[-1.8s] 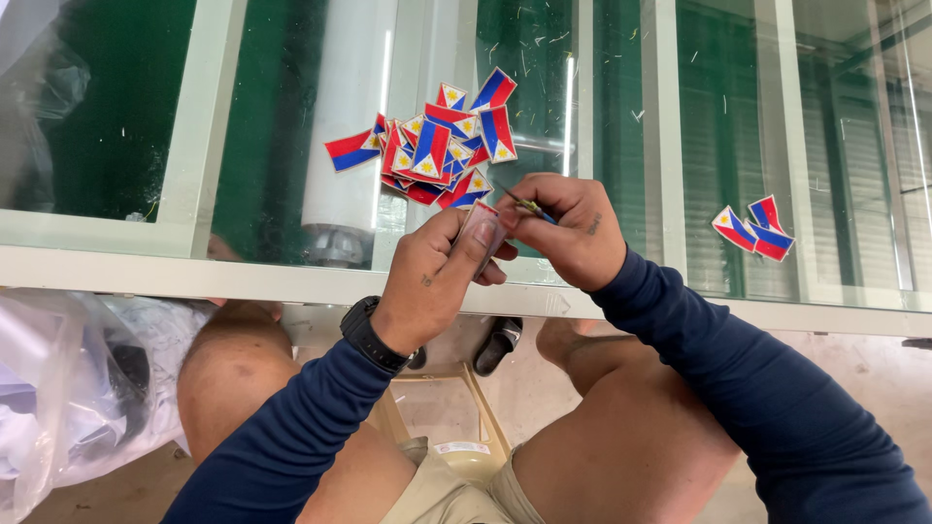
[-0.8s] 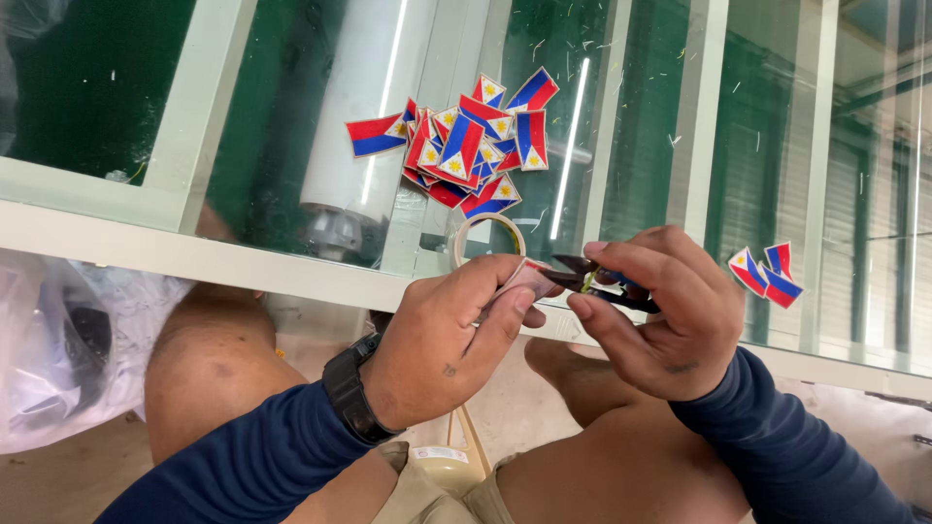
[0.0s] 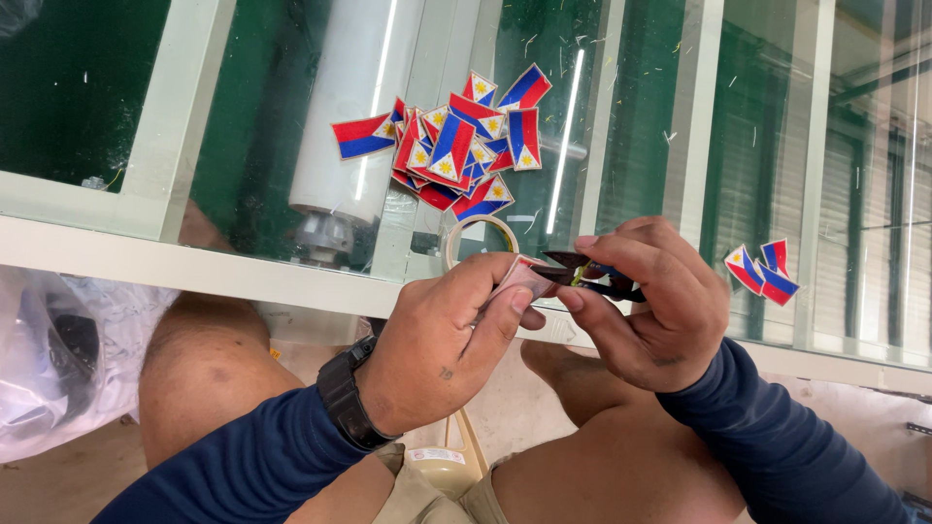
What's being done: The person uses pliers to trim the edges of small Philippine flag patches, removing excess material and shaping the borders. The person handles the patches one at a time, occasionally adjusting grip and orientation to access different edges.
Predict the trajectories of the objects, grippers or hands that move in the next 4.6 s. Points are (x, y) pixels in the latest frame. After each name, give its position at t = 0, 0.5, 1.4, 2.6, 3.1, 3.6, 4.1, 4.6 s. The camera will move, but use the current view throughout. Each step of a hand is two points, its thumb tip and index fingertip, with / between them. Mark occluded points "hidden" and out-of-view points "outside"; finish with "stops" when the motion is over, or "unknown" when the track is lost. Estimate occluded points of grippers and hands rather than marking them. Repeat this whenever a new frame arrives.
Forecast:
Philippine flag patch: (521, 279) (515, 274) (515, 264) (515, 263) (516, 262) (515, 264) (506, 243) (522, 232)
small black thread snips: (585, 277) (570, 270) (571, 271) (572, 272) (610, 263) (577, 263) (571, 253) (576, 281)
left hand: (518, 292)/(541, 276) (519, 283)/(536, 275) (509, 288)/(545, 245) (509, 288)/(543, 249) (506, 286)/(537, 249) (504, 283)/(531, 246) (499, 267)/(519, 227) (497, 253)/(520, 196)
right hand: (562, 285)/(590, 242) (560, 275)/(582, 247) (557, 285)/(576, 235) (557, 282)/(577, 235) (591, 279)/(607, 228) (538, 254)/(539, 223) (547, 259)/(548, 250) (555, 299)/(550, 264)

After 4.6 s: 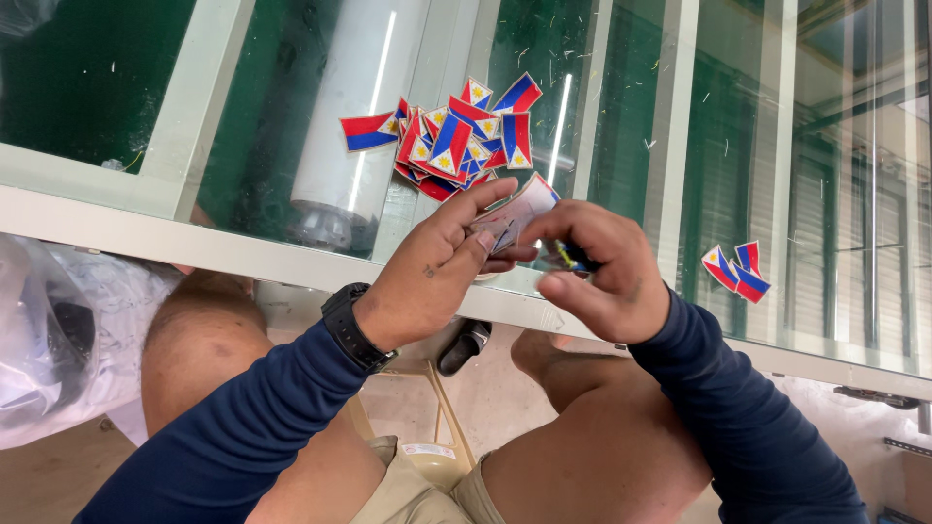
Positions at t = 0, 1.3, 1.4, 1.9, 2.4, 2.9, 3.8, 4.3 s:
Philippine flag patch: (515, 215) (524, 207) (524, 207) (520, 221) (524, 245) (497, 227) (493, 235) (529, 179)
small black thread snips: (565, 256) (554, 231) (555, 230) (633, 162) (589, 205) (578, 225) (579, 221) (663, 173)
left hand: (492, 233)/(514, 183) (504, 235)/(534, 200) (508, 233)/(536, 202) (492, 239)/(522, 210) (491, 248)/(500, 232) (508, 233)/(516, 219) (508, 241)/(500, 237) (535, 180)/(539, 176)
right hand: (546, 272)/(541, 241) (538, 240)/(562, 217) (543, 237)/(567, 220) (633, 163)/(615, 133) (570, 219)/(559, 208) (550, 236)/(548, 195) (552, 224)/(561, 225) (635, 179)/(658, 153)

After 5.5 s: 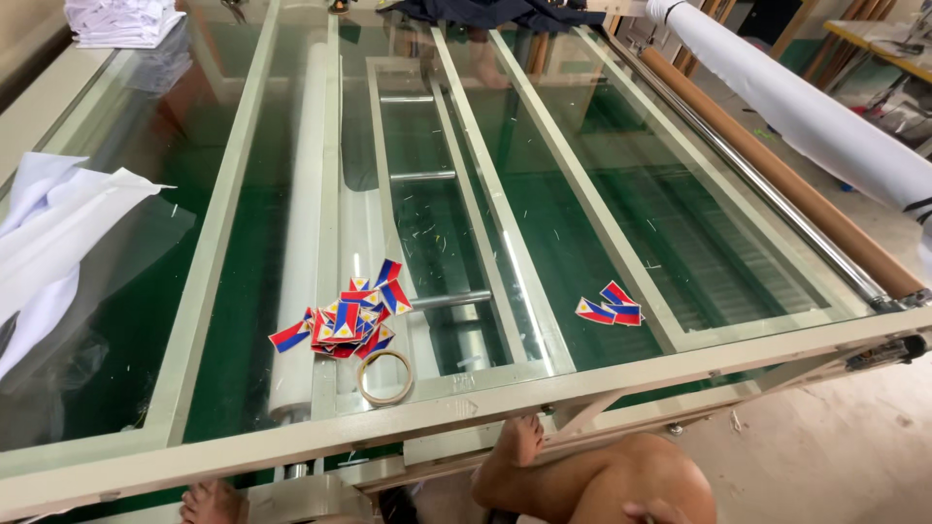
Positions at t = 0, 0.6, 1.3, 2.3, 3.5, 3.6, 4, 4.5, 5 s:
Philippine flag patch: hidden hidden (393, 316) (400, 322) (398, 323) (399, 323) (408, 327) (395, 321) (400, 329)
small black thread snips: hidden (471, 282) (432, 294) (431, 295) (436, 295) (435, 297) (431, 298) (441, 300) (443, 306)
left hand: (318, 504)/(322, 507) (362, 242)/(347, 252) (391, 313)/(400, 298) (405, 321)/(408, 305) (397, 322)/(404, 302) (399, 322)/(406, 303) (407, 323)/(423, 311) (402, 317)/(404, 310) (403, 325)/(412, 316)
right hand: (641, 517)/(632, 494) (424, 266)/(449, 260) (427, 309)/(427, 274) (427, 309)/(425, 277) (431, 312)/(429, 275) (432, 312)/(429, 275) (429, 309)/(428, 284) (441, 317)/(434, 281) (443, 324)/(434, 290)

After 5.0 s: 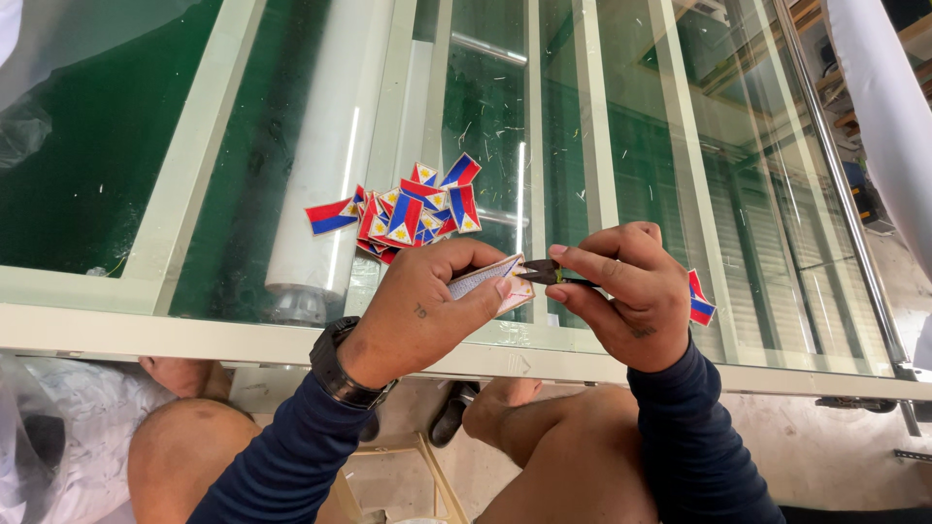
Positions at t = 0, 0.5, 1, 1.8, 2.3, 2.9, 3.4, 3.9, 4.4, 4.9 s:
Philippine flag patch: (492, 284) (493, 282) (507, 269) (500, 267) (492, 273) stops
small black thread snips: (559, 275) (562, 271) (563, 249) (569, 239) (553, 239) (560, 261) (554, 264) (556, 265) (569, 265) (566, 264)
left hand: (503, 284)/(510, 270) (503, 283)/(507, 273) (496, 282)/(496, 266) (479, 262)/(482, 252) (493, 270)/(495, 265) (491, 271)/(493, 245) (495, 272)/(502, 245) stops
right hand: (548, 295)/(559, 251) (554, 283)/(561, 254) (543, 273)/(531, 271) (530, 271)/(525, 239) (527, 242)/(513, 253) (544, 272)/(568, 232) (538, 281)/(561, 238) (543, 278)/(563, 244) (547, 279)/(576, 237) (544, 274)/(574, 236)

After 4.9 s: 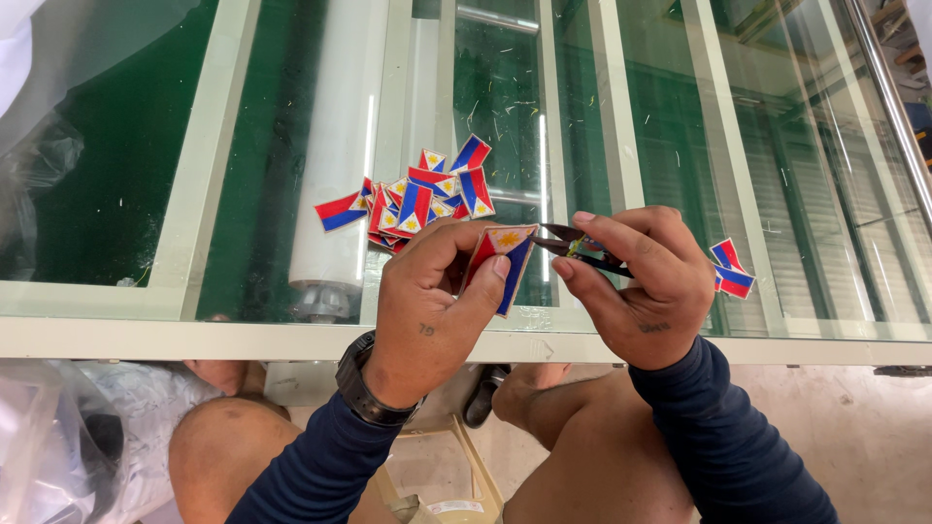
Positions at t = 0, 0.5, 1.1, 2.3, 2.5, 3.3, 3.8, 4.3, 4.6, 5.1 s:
small black thread snips: (577, 247) (573, 247) (574, 244) (575, 245) (571, 244) (573, 247) (569, 245) (563, 248) (561, 248) (598, 239)
right hand: (555, 260)/(584, 217) (552, 260)/(578, 217) (551, 259)/(576, 214) (551, 257)/(577, 213) (551, 258)/(576, 217) (551, 261)/(573, 216) (549, 259)/(574, 215) (547, 262)/(566, 218) (544, 264)/(564, 221) (567, 250)/(587, 215)

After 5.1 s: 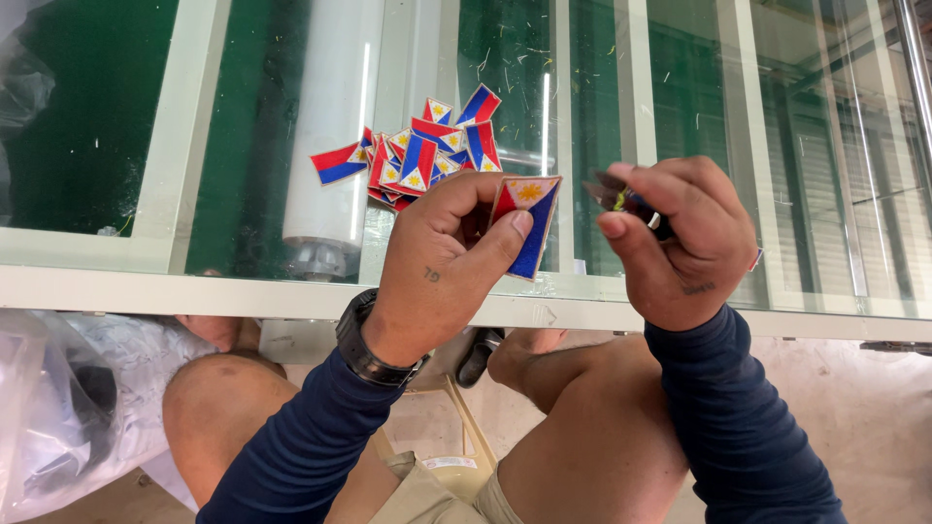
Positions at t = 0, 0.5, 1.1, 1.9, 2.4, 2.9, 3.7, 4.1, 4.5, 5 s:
Philippine flag patch: (523, 223) (521, 217) (521, 214) (527, 221) (516, 199) (539, 211) (524, 200) (515, 190) (521, 201) (526, 204)
small black thread snips: (623, 201) (587, 206) (582, 205) (581, 208) (589, 168) (586, 181) (570, 279) (597, 213) (590, 210) (589, 210)
left hand: (524, 220)/(529, 193) (525, 216)/(524, 193) (526, 215)/(521, 180) (512, 203)/(517, 187) (511, 186)/(514, 164) (521, 240)/(547, 180) (503, 223)/(533, 159) (507, 224)/(513, 153) (509, 232)/(531, 165) (512, 233)/(536, 165)
right hand: (588, 211)/(615, 174) (564, 218)/(596, 173) (562, 216)/(590, 174) (558, 217)/(587, 173) (564, 179)/(547, 181) (611, 174)/(557, 189) (546, 295)/(539, 215) (569, 231)/(594, 190) (561, 223)/(596, 181) (561, 226)/(600, 181)

